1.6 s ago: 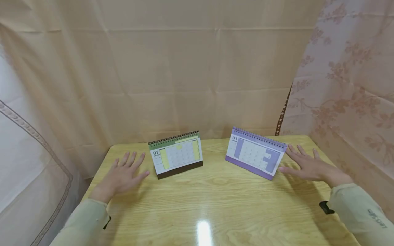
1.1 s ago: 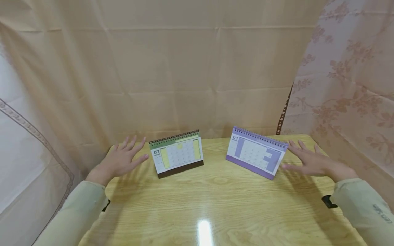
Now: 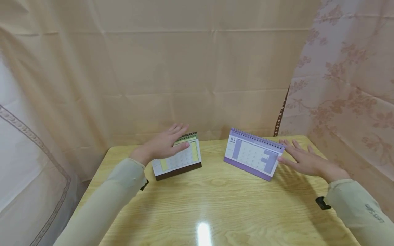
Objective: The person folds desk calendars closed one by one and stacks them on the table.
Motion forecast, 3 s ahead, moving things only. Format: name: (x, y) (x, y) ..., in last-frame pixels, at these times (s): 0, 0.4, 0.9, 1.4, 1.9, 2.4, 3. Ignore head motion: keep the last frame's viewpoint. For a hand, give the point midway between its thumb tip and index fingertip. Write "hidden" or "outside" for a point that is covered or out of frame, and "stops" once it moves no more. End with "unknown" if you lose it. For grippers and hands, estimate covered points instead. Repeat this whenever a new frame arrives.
left hand: (189, 135) (196, 134) (206, 133) (216, 134) (222, 137) (228, 133) unknown

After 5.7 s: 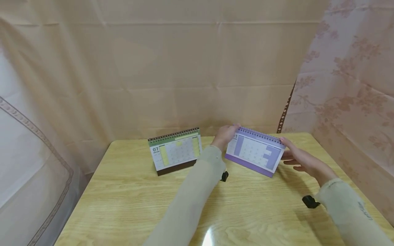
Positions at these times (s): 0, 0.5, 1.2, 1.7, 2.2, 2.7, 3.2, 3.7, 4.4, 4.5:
right hand: (280, 148) (280, 148) (280, 148) (280, 145) (279, 142) (278, 140) (280, 137) stops

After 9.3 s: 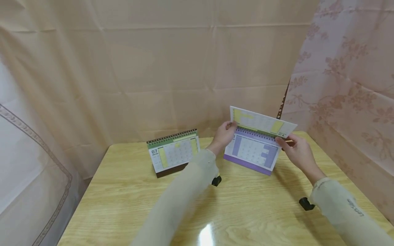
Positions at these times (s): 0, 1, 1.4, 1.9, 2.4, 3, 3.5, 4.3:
left hand: (234, 121) (232, 117) (231, 119) (232, 123) (232, 128) (229, 133) (226, 142) (227, 151)
right hand: (277, 136) (288, 139) (288, 143) (287, 146) (287, 148) (284, 154) (282, 162) (277, 167)

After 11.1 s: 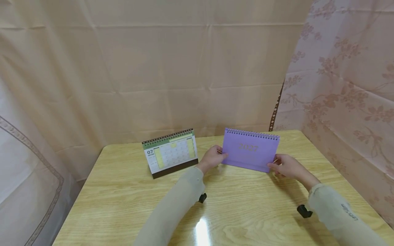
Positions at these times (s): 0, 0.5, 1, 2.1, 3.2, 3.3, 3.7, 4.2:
purple desk calendar: (249, 150) (248, 150) (246, 149) (238, 154) (235, 154) stops
left hand: (226, 154) (226, 155) (223, 154) (215, 156) (212, 152) (212, 151) (212, 150) (212, 147)
right hand: (269, 165) (270, 165) (268, 163) (264, 158) (259, 155) (259, 154) (260, 150) (260, 146)

